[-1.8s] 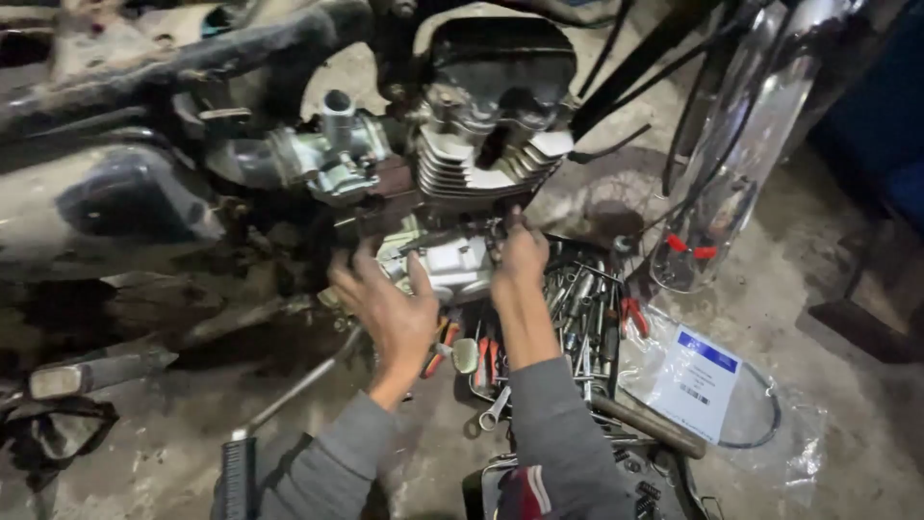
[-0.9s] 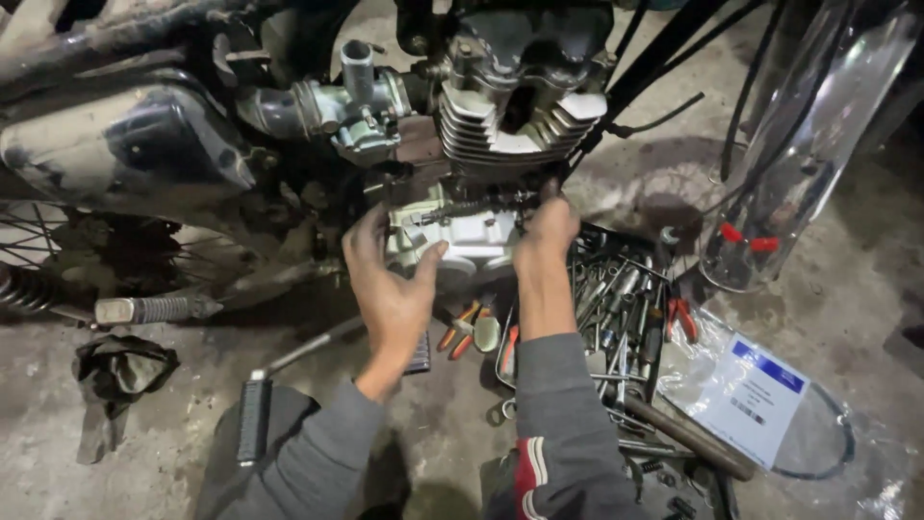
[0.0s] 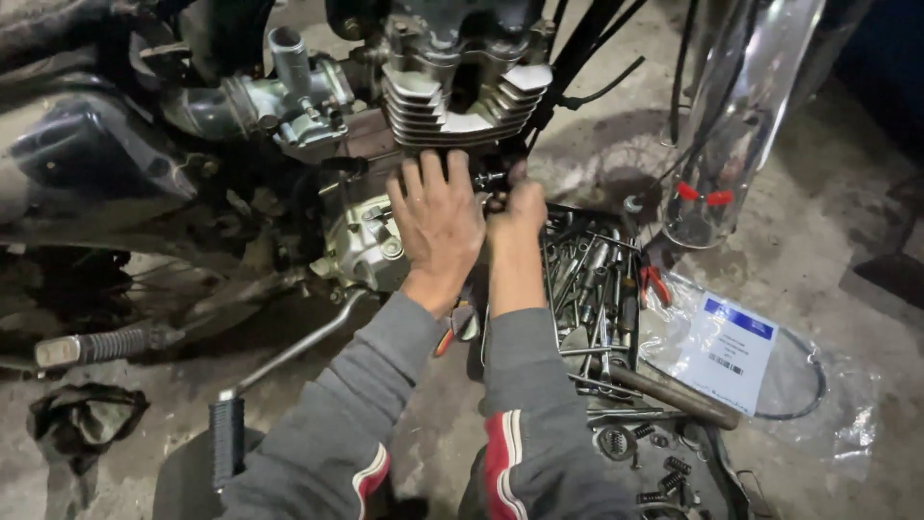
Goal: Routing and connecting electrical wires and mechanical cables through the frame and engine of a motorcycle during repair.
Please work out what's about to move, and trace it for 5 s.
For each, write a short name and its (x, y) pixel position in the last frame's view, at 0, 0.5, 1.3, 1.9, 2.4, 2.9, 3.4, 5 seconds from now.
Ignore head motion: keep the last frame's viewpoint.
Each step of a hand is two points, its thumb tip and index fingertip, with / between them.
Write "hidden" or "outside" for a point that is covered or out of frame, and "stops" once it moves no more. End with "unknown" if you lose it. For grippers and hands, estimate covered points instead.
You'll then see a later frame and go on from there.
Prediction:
left hand: (475, 204)/(456, 166) (475, 159)/(448, 159) (477, 173)/(449, 153) (465, 154)/(444, 154) outside/(447, 10) outside outside outside
right hand: (520, 163)/(506, 176) (518, 163)/(503, 174) (518, 160)/(503, 172) (521, 157)/(502, 170) (503, 200)/(506, 207) outside unknown

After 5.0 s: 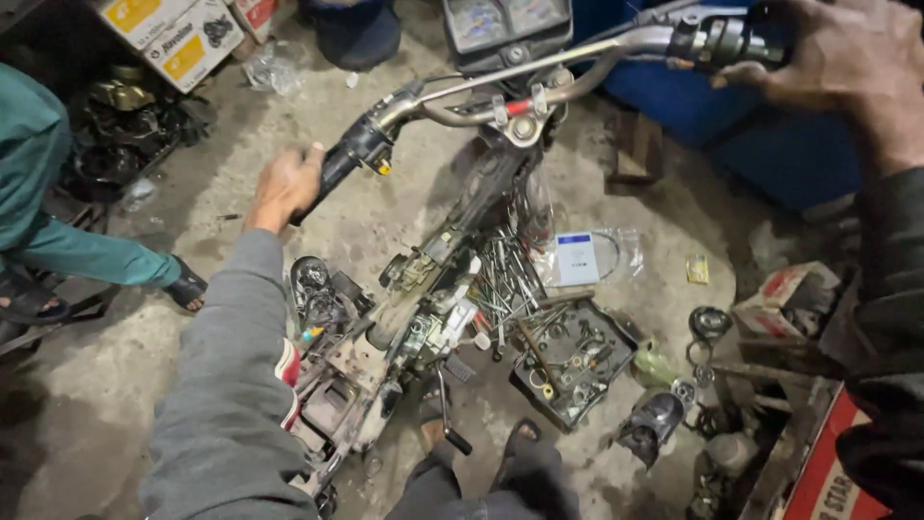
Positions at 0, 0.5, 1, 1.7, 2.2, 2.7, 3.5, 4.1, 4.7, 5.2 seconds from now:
black clutch lever: (332, 144) (325, 155) (313, 150) (312, 165) (326, 142) (323, 158) (313, 154) (322, 149) (320, 144) (323, 157)
chrome motorcycle handlebar: (520, 107) (517, 103) (514, 98) (518, 104) (517, 97) (518, 104) (506, 107) (502, 106) (495, 97) (506, 104)
left hand: (319, 143)/(317, 169) (294, 141)/(290, 177) (332, 169)/(315, 143) (341, 173)/(309, 187) (316, 148)/(316, 162) (295, 151)/(291, 186) (291, 152)/(292, 178) (300, 146)/(302, 175) (305, 132)/(309, 143) (307, 156)/(308, 198)

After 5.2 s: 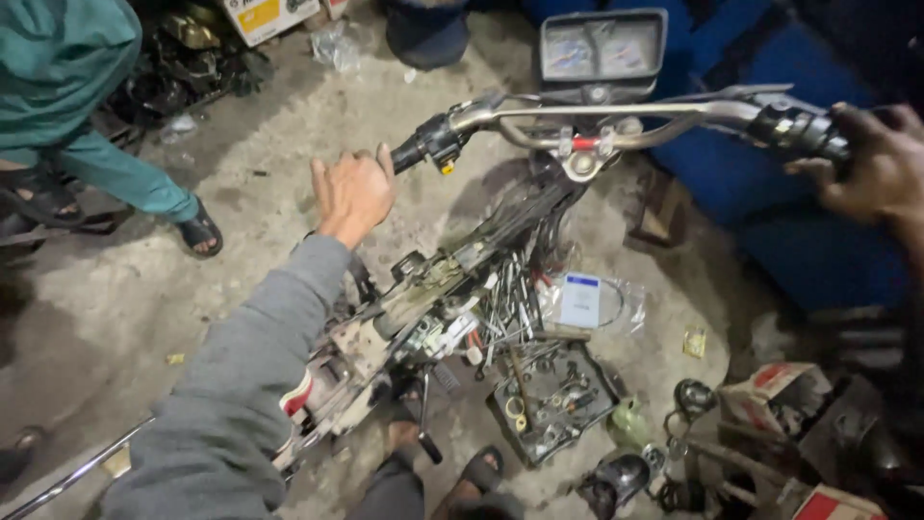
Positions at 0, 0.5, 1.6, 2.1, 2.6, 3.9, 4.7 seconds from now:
black clutch lever: (399, 146) (387, 145) (390, 137) (382, 154) (378, 136) stops
left hand: (387, 142)/(371, 180) (407, 166)/(389, 144) (419, 180)/(390, 150) (388, 173)/(366, 172) (315, 111)/(314, 126) (312, 134)/(340, 149) (351, 125)/(368, 148)
right hand: (802, 158)/(836, 102) (796, 171)/(841, 106) (796, 166)/(840, 104) (795, 168)/(837, 103) (515, 159)/(513, 134) (361, 169)/(377, 175) (361, 164)/(370, 167)

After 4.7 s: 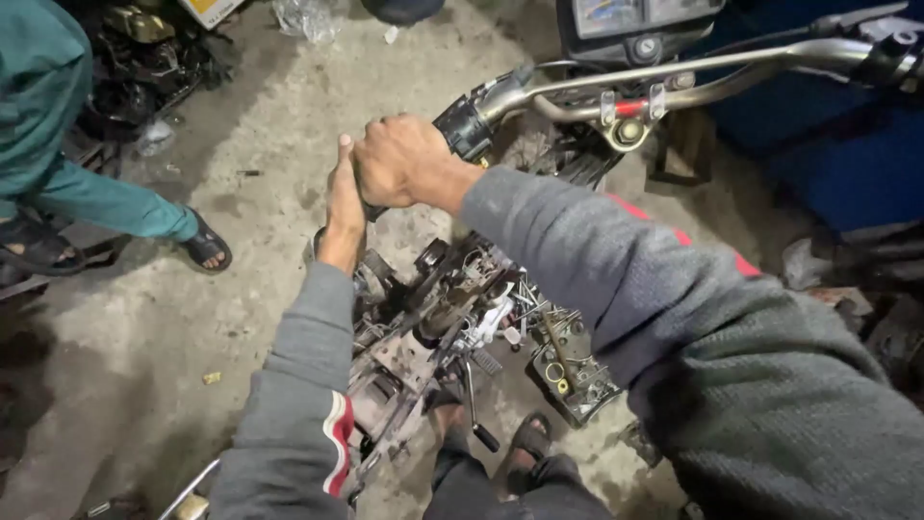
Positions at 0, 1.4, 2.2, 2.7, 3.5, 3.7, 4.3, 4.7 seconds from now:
black clutch lever: (390, 142) (377, 142) (372, 153) (373, 143) (371, 142) (369, 143) (374, 141) (374, 161)
chrome motorcycle handlebar: (630, 108) (621, 111) (614, 112) (616, 107) (614, 107) (611, 106) (616, 107) (608, 115)
left hand: (359, 129)/(379, 147) (328, 154)/(355, 150) (318, 170)/(342, 180) (338, 155)/(360, 174) (339, 153)/(367, 153) (326, 153)/(356, 176) (348, 161)/(368, 153) (319, 171)/(353, 193)
right hand: (379, 173)/(388, 173) (348, 168)/(373, 161) (323, 174)/(371, 177) (358, 169)/(380, 172) (369, 171)/(388, 176) (350, 162)/(381, 182) (346, 160)/(386, 175) (327, 166)/(376, 186)

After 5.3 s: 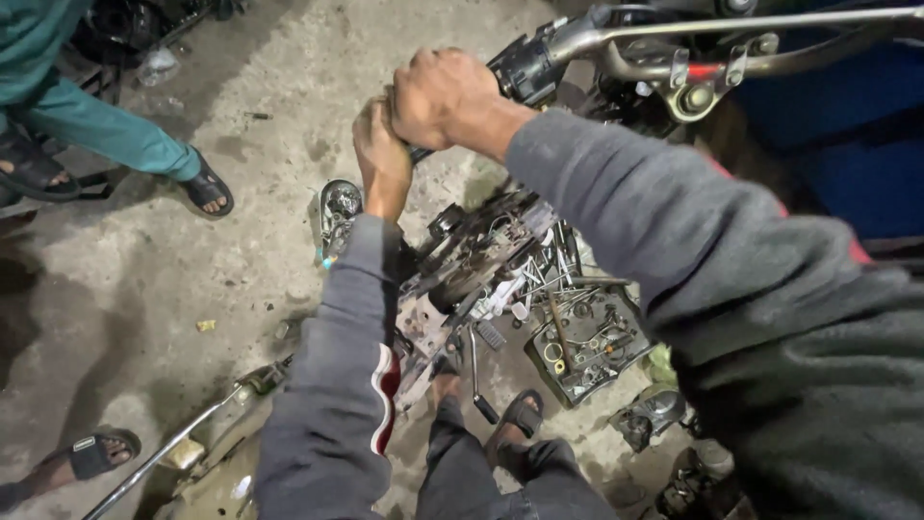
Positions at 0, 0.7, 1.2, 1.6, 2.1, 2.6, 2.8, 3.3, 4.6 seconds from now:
black clutch lever: (419, 87) (422, 83) (423, 87) (423, 89) (417, 81) (415, 96) (423, 110) (422, 97) (428, 131)
chrome motorcycle handlebar: (705, 72) (705, 71) (707, 87) (708, 78) (713, 71) (714, 72) (716, 68) (716, 70) (722, 102)
left hand: (375, 110)/(400, 125) (386, 98)/(403, 109) (370, 99)/(396, 94) (395, 105)/(427, 104) (364, 93)/(385, 90) (382, 99)/(420, 112) (361, 121)/(407, 148) (380, 100)/(411, 103) (394, 151)/(415, 141)
right hand: (386, 102)/(428, 128) (384, 91)/(431, 116) (376, 88)/(409, 81) (391, 107)/(426, 108) (380, 93)/(407, 82) (394, 124)/(423, 125) (399, 131)/(421, 136) (384, 116)/(431, 125) (384, 156)/(435, 156)

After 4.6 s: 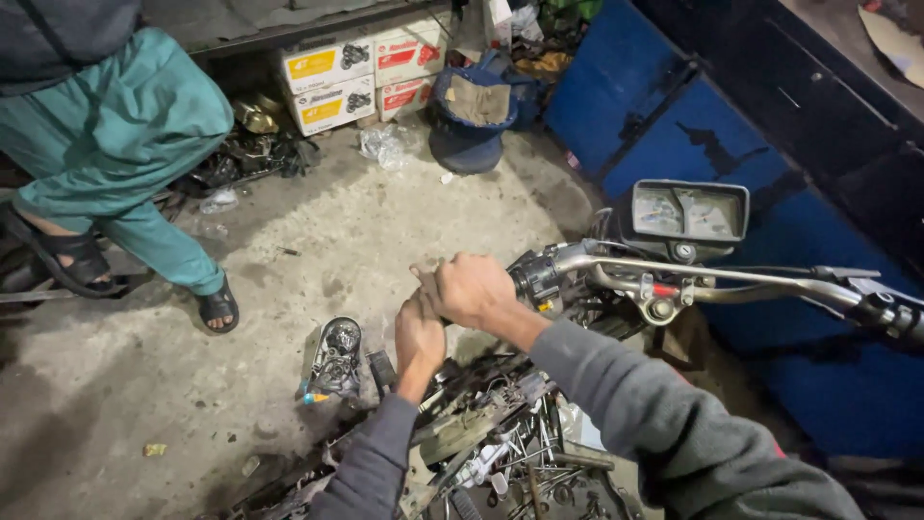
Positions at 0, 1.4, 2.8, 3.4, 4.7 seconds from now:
black clutch lever: (453, 277) (463, 244) (480, 253) (483, 254) (477, 265)
chrome motorcycle handlebar: (666, 290) (666, 276) (680, 278) (670, 285) (678, 292)
left hand: (423, 288)/(438, 284) (432, 249)/(435, 251) (448, 279)/(447, 307) (467, 265)/(467, 262) (440, 256)/(439, 267)
right hand: (421, 289)/(457, 296) (439, 259)/(450, 249) (465, 248)/(459, 231) (470, 265)/(474, 251) (465, 279)/(462, 269)

